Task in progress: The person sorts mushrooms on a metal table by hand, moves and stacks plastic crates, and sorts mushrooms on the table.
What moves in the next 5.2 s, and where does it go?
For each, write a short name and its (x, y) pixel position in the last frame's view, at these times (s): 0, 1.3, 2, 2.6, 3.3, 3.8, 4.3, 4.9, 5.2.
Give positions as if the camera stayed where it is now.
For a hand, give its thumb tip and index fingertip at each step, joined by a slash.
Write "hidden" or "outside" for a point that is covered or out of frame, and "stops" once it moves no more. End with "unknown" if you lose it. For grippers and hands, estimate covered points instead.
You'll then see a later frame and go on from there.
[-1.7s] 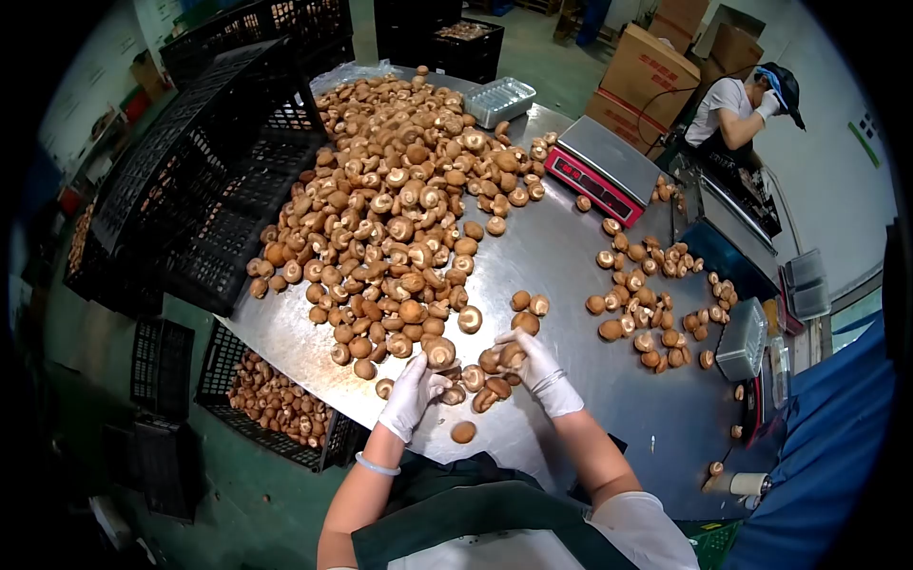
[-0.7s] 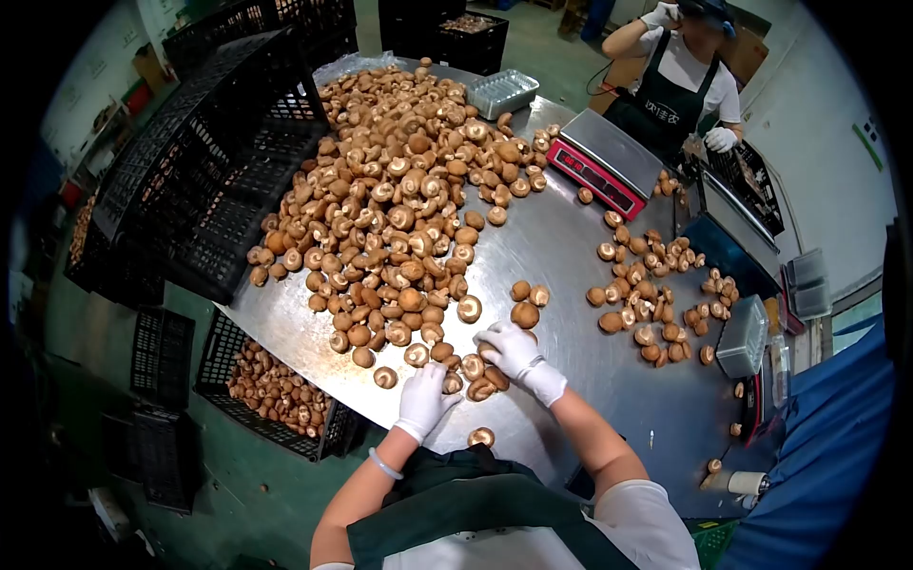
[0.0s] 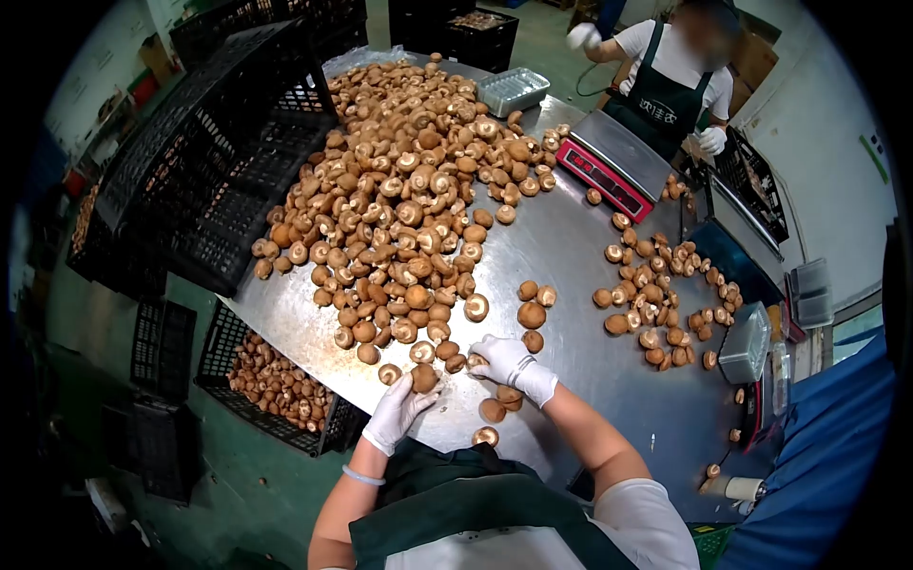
round brown mushroom: (491, 410) (491, 410) (491, 410) (491, 410) (504, 432) hidden hidden hidden hidden
handful of brown mushrooms: (424, 378) (450, 400) (424, 366) (245, 365) hidden hidden hidden hidden hidden
handful of brown mushrooms: (479, 363) (540, 383) (468, 393) (651, 286) hidden hidden hidden hidden hidden
left hand: (408, 373)/(428, 365) (441, 385)/(459, 383) (411, 360)/(415, 338) (240, 383)/(257, 364) (479, 435)/(480, 420) (253, 437)/(258, 429) (343, 519)/(349, 517) (369, 553)/(375, 551) (328, 551)/(331, 547)
right hand: (473, 371)/(476, 357) (552, 370)/(534, 352) (490, 367)/(452, 369) (674, 303)/(649, 290) (503, 443)/(495, 427) (367, 431)/(352, 407) (385, 425)/(378, 415) (291, 345)/(284, 342) (204, 188)/(202, 187)

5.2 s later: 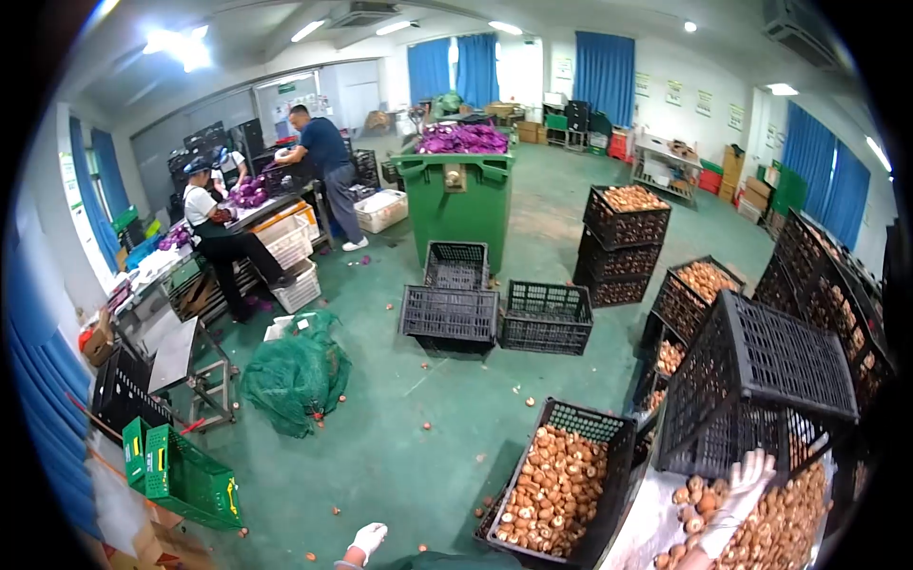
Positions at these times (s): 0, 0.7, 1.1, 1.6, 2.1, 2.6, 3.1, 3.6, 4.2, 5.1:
black plastic crate: (753, 392) (725, 374) (633, 377) (530, 336) (524, 282) (537, 254) (558, 279) stops
left hand: (384, 528)/(386, 528) (337, 518)/(337, 522) (309, 448)/(313, 451) (329, 445)/(332, 448) (357, 377)/(359, 383) (456, 259)/(470, 265) (499, 230)/(490, 231) (512, 289)/(511, 292) (542, 313)/(545, 317) (489, 433)/(494, 437)
right hand: (770, 469)/(764, 451) (720, 391)/(737, 366) (620, 374)/(627, 357) (549, 274)/(543, 275) (533, 227)/(530, 230) (545, 203)/(545, 207) (595, 294)/(587, 299) (572, 311)/(568, 318) (501, 376)/(496, 381) (339, 487)/(342, 485)

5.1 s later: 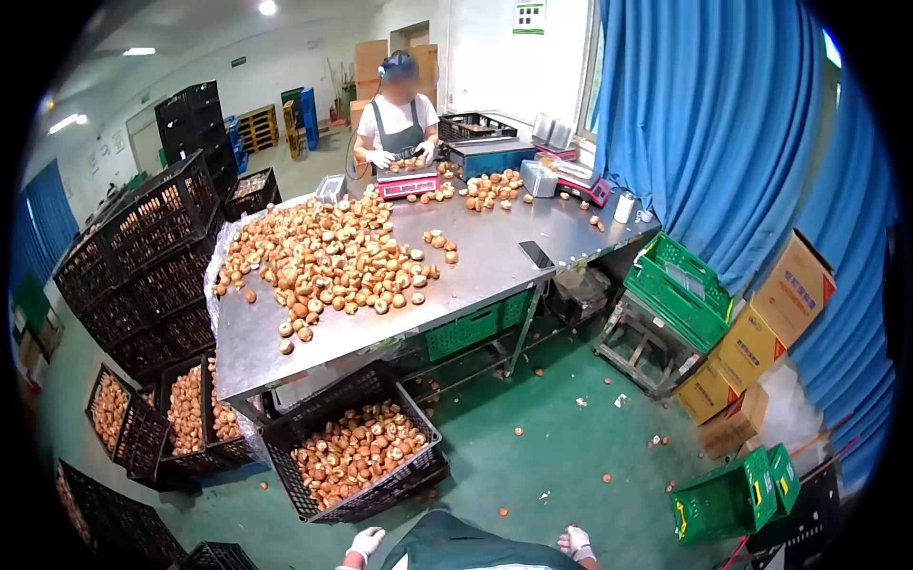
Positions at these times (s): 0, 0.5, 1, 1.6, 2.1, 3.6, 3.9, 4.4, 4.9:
handful of brown mushrooms: hidden hidden hidden hidden (359, 277) (357, 304) (369, 310) (366, 311) (364, 293)
left hand: (383, 532)/(380, 529) (414, 435)/(411, 438) (433, 429)/(431, 437) (289, 355)/(273, 357) (279, 382)/(255, 382) (311, 324)/(296, 327) (308, 334)/(292, 338) (295, 322)/(279, 320) (296, 289)/(298, 291)
right hand: (567, 526)/(563, 529) (579, 471)/(579, 475) (524, 307)/(520, 316) (436, 278)/(430, 285) (358, 276)/(351, 277) (359, 305)/(350, 309) (364, 299)/(357, 316) (359, 301)/(352, 319) (362, 282)/(352, 297)

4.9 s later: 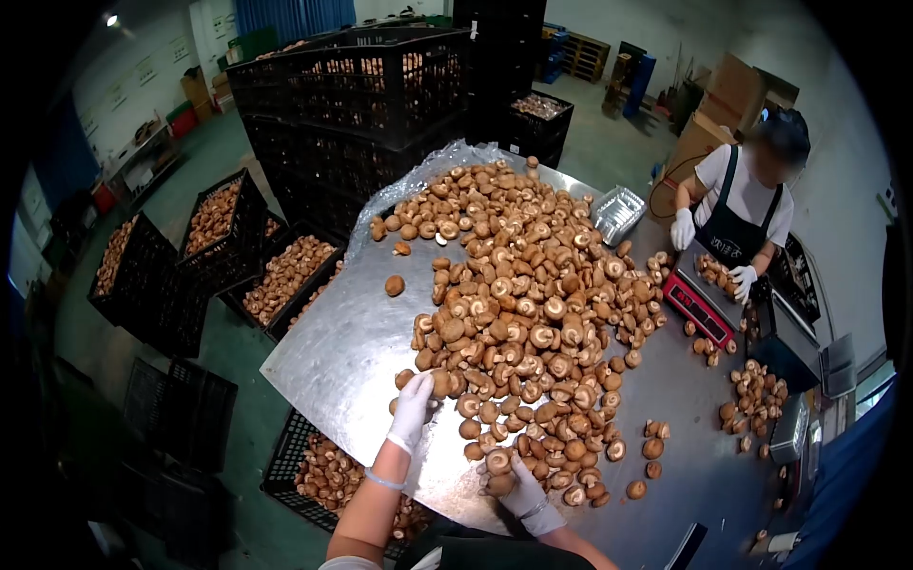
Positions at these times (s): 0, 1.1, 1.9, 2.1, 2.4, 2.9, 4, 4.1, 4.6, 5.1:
handful of brown mushrooms: (499, 472) (484, 336) hidden hidden hidden hidden hidden hidden hidden hidden
handful of brown mushrooms: hidden hidden (576, 429) (581, 458) (563, 484) (514, 491) hidden hidden hidden hidden
brown mushroom: hidden hidden hidden (477, 448) (467, 449) (493, 484) (348, 456) hidden hidden hidden
handful of brown mushrooms: hidden hidden hidden hidden hidden hidden (495, 402) (527, 393) (535, 426) (484, 463)
left hand: (430, 379)/(437, 373) (468, 345)/(461, 325) (516, 463)/(513, 432) (492, 458)/(478, 432) (466, 456)/(462, 430) (484, 497)/(487, 466) (359, 459)/(338, 444) (358, 448)/(340, 431) (440, 378)/(427, 358) (432, 419)/(428, 403)
right hand: (515, 455)/(486, 455) (476, 348)/(477, 324) (562, 434)/(577, 410) (581, 448)/(578, 432) (575, 469)/(547, 463) (529, 472)/(503, 466) (502, 400)/(497, 384) (542, 390)/(534, 372) (543, 399)/(526, 392) (486, 447)/(467, 441)

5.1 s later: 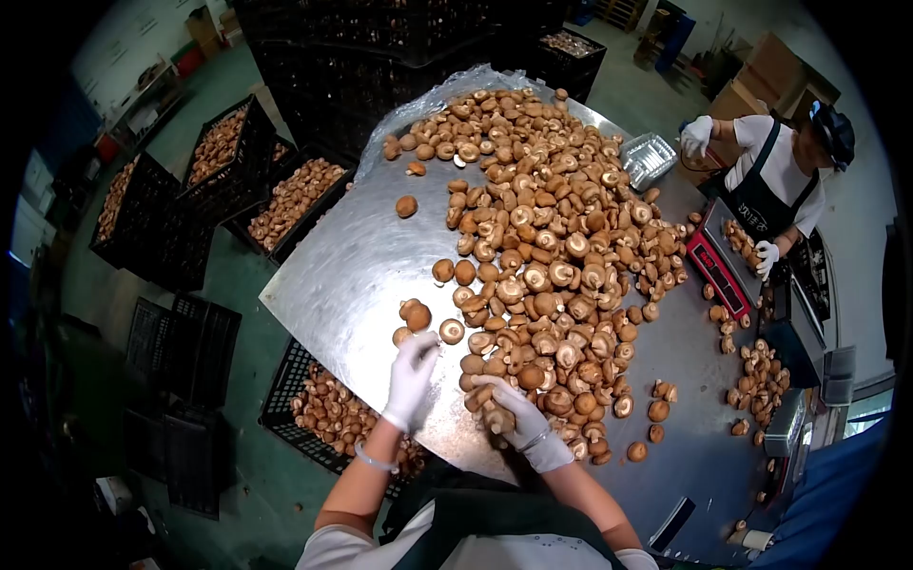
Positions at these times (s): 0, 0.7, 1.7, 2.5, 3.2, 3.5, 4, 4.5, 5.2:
handful of brown mushrooms: (491, 408) (458, 457) (462, 465) (527, 429) hidden hidden hidden hidden hidden
round brown mushroom: hidden hidden hidden hidden (481, 345) (453, 349) (444, 404) (464, 449) (460, 461)
left hand: (439, 355)/(436, 336) (365, 350)/(354, 334) (464, 379)/(464, 358) (463, 404)/(469, 398) (480, 347)/(480, 340) (443, 349)/(449, 348) (434, 406)/(439, 400) (452, 444)/(459, 442) (455, 455)/(459, 453)
right hand: (494, 390)/(474, 381) (447, 437)/(430, 438) (457, 449)/(438, 454) (536, 418)/(524, 388) (614, 321)/(612, 306) (506, 336)/(515, 308) (488, 394)/(497, 362) (498, 448)/(495, 419) (517, 408)/(519, 391)

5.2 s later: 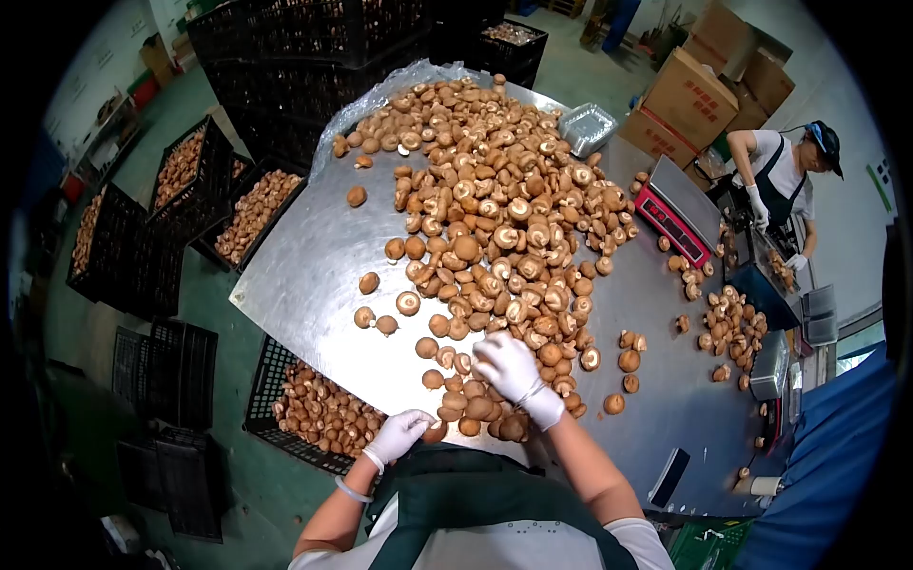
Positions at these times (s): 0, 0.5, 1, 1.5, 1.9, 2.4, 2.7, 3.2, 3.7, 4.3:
handful of brown mushrooms: hidden (476, 399) (492, 392) (482, 386) (495, 387) (663, 335) hidden hidden hidden hidden
handful of brown mushrooms: hidden hidden (443, 399) (448, 395) (388, 421) hidden hidden hidden hidden hidden
left hand: (427, 424)/(431, 423) (437, 423)/(431, 393) (428, 397)/(450, 372) (432, 379)/(453, 358) (389, 392)/(414, 384) (386, 386)/(382, 373) (430, 360)/(427, 339) (378, 331)/(374, 316) (413, 297)/(406, 285) (429, 319)/(427, 310)
right hand: (478, 366)/(477, 349) (478, 423)/(468, 396) (497, 388)/(484, 373) (505, 368)/(469, 362) (523, 364)/(489, 369) (690, 325)/(671, 307) (529, 350)/(518, 342) (443, 311)/(446, 276) (451, 337)/(450, 301) (457, 306)/(455, 291)

